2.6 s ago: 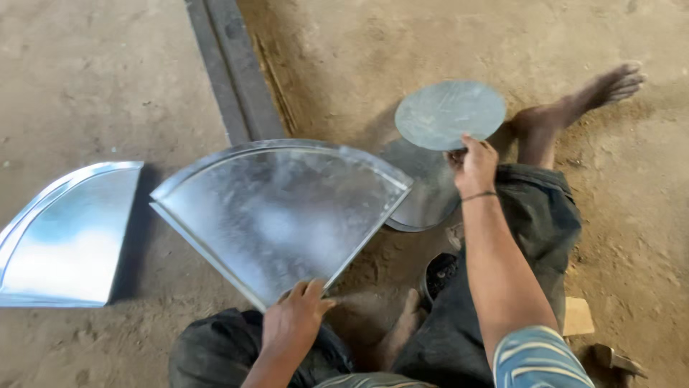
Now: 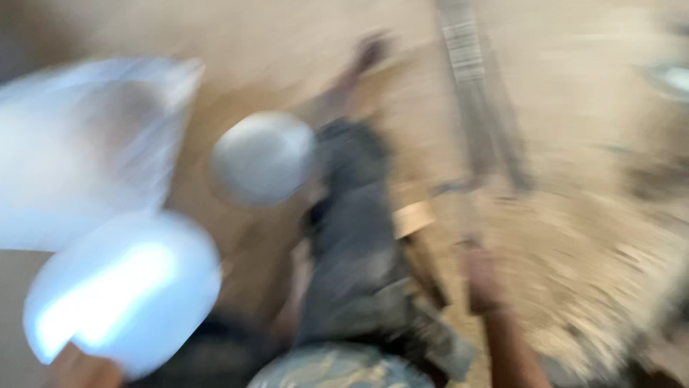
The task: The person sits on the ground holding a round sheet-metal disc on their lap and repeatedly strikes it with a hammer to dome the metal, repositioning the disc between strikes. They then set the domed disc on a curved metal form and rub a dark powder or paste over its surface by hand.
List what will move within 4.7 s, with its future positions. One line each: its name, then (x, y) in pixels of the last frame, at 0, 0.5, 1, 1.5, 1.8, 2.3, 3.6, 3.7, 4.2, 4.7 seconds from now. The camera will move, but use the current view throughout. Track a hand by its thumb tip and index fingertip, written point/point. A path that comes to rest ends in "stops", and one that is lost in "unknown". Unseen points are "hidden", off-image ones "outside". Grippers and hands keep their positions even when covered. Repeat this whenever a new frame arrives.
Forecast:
round sheet-metal disc: (123, 293) (174, 279) (167, 272) (169, 284) (169, 285) (160, 283) (134, 267) (136, 268) (131, 258) (170, 269)
wooden-handled hammer: (466, 213) (291, 270) (274, 263) (206, 245) (208, 231) (217, 240) (219, 265) (229, 252) (221, 267) (237, 279)
left hand: (96, 317)/(73, 343) (119, 280)/(117, 279) (107, 263)/(106, 263) (123, 274)/(99, 276) (116, 282)/(104, 286) (108, 297)/(97, 293) (94, 306)/(84, 306) (96, 307)/(87, 308) (101, 302)/(98, 303) (150, 312)/(129, 325)
right hand: (454, 270)/(464, 243) (333, 293)/(347, 304) (319, 299)/(324, 310) (248, 262)/(259, 271) (251, 254)/(260, 265) (260, 259)/(269, 271) (266, 281)/(275, 287) (272, 279)/(272, 284) (268, 290)/(275, 301) (285, 296)/(297, 301)

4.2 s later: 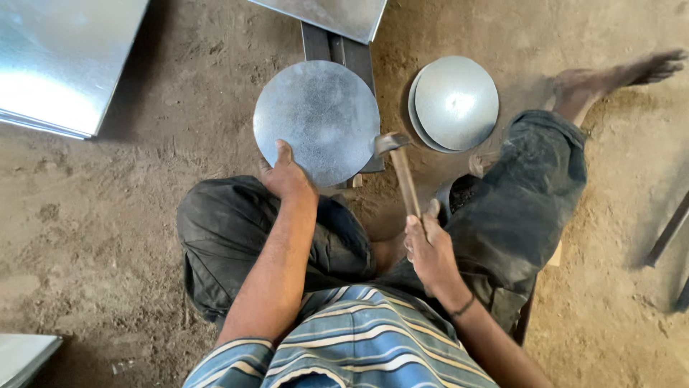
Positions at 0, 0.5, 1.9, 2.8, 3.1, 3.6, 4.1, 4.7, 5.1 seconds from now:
round sheet-metal disc: (317, 123) (333, 151) (319, 159) (315, 147) (313, 142) (313, 136) (315, 129) (318, 120) (318, 146)
wooden-handled hammer: (405, 181) (401, 200) (397, 151) (411, 156) (413, 159) (404, 169) (400, 175) (401, 181) (388, 196)
left hand: (283, 143)/(274, 142) (306, 175)/(279, 173) (287, 141)/(275, 145) (278, 137)/(265, 134) (273, 136)/(266, 135) (273, 138)/(260, 134) (275, 139)/(267, 145) (281, 132)/(272, 136) (291, 138)/(243, 130)
right hand: (411, 224)/(408, 236) (415, 237)/(418, 248) (408, 185)/(409, 201) (418, 199)/(415, 216) (416, 204)/(414, 218) (412, 211)/(410, 224) (413, 217)/(409, 225) (410, 221)/(409, 227) (405, 233)/(413, 247)

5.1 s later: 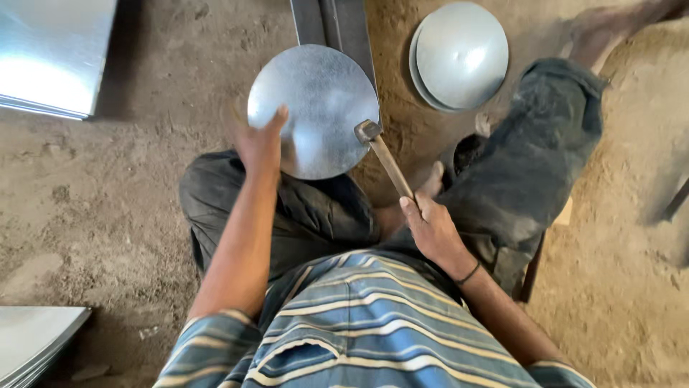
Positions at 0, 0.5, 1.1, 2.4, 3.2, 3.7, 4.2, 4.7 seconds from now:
round sheet-metal disc: (313, 112) (319, 121) (316, 123) (311, 108) (317, 106) (319, 103) (306, 105) (311, 97)
wooden-handled hammer: (388, 162) (410, 98) (423, 115) (402, 133) (428, 132) (428, 130) (406, 115) (412, 128)
left hand: (283, 105)/(235, 100) (296, 102)/(261, 97) (289, 106)/(269, 108) (279, 105)/(255, 116) (285, 99)/(264, 120) (281, 97)/(261, 118) (273, 104)/(258, 127) (272, 99)/(258, 100)
right hand: (406, 199)/(414, 212) (418, 144)/(417, 162) (424, 157)/(421, 176) (412, 176)/(411, 193) (438, 155)/(427, 180) (442, 155)/(428, 183) (409, 158)/(408, 173) (415, 174)/(412, 180)

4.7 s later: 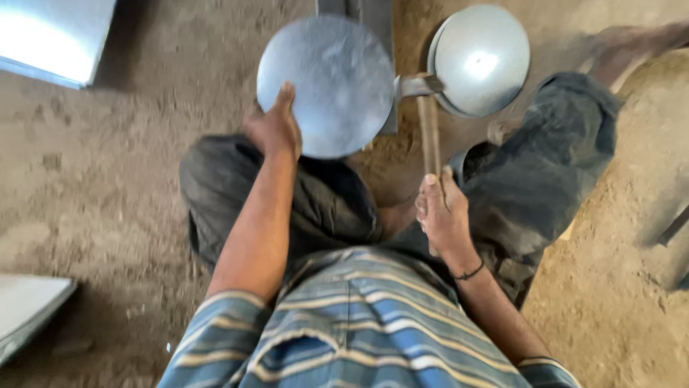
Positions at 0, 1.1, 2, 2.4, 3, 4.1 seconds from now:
round sheet-metal disc: (326, 86) (398, 84) (333, 115) (181, 90) (198, 84) (198, 84)
round sheet-metal disc: (482, 59) (482, 59) (482, 59) (482, 63) (429, 55) (331, 118)
wooden-handled hammer: (428, 129) (399, 192) (399, 192) (399, 192) (399, 192) (435, 114)
left hand: (286, 84)/(270, 84) (317, 97)/(322, 88) (334, 28)/(316, 51) (142, 73)/(122, 87) (281, 81)/(337, 79) (301, 93)/(289, 86)
right hand: (426, 178)/(422, 183) (490, 52)/(451, 55) (385, 16)/(384, 46) (496, 73)/(530, 65) (407, 164)/(428, 131) (432, 167)/(429, 178)

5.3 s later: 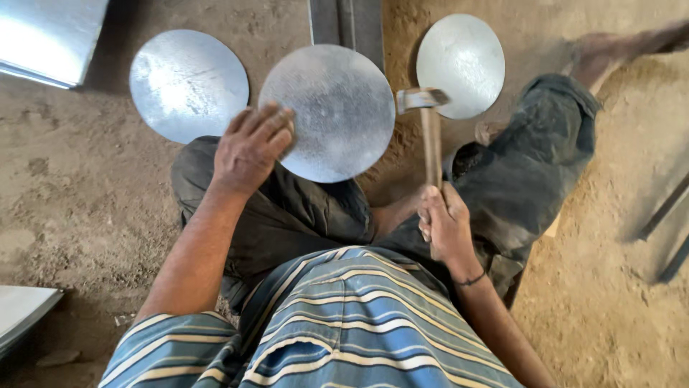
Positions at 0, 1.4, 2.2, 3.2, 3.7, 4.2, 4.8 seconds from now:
round sheet-metal disc: (327, 113) (316, 104) (317, 87) (320, 69) (328, 106) (323, 117) (321, 113)
wooden-handled hammer: (432, 142) (429, 113) (427, 127) (400, 147) (400, 146) (416, 100) (424, 113)
left hand: (276, 139)/(285, 134) (278, 95)/(274, 91) (277, 89)/(268, 83) (281, 101)/(288, 106) (312, 75)/(265, 37) (297, 95)/(279, 95) (282, 98)/(273, 98)
right hand: (430, 189)/(427, 202) (428, 162)/(424, 180) (421, 179)/(416, 194) (407, 195)/(404, 211) (414, 187)/(413, 209) (421, 146)/(415, 166) (428, 157)/(421, 177)

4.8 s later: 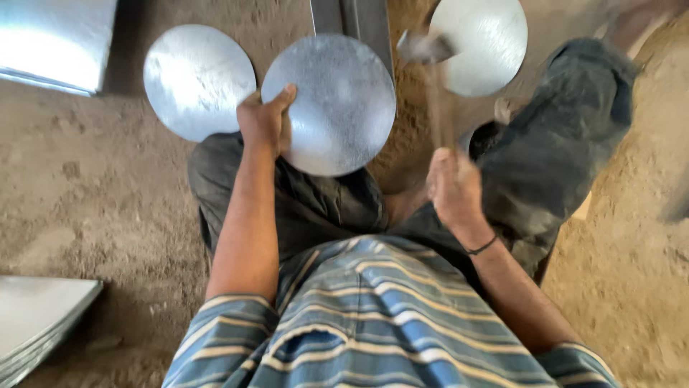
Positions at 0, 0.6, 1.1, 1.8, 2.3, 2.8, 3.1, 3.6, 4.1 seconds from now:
round sheet-metal disc: (328, 105) (325, 95) (323, 90) (324, 74) (330, 66) (330, 72) (330, 102) (327, 109) (322, 102)
wooden-handled hammer: (437, 97) (433, 104) (455, 104) (417, 122) (430, 123) (417, 138) (414, 133) (442, 97) (431, 99)
left hand: (290, 91)/(281, 91) (281, 90)/(276, 89) (278, 92)/(269, 90) (282, 92)/(272, 89) (288, 82)/(292, 94) (304, 110)/(300, 106) (290, 77)/(236, 62) (291, 90)/(281, 87) (284, 88)/(277, 86)
right hand: (443, 144)/(437, 165) (444, 152)/(439, 172) (445, 157)/(436, 175) (431, 170)/(427, 189) (437, 173)/(431, 191) (427, 186)/(426, 203) (433, 178)/(435, 198) (442, 153)/(437, 171) (434, 151)/(430, 172)

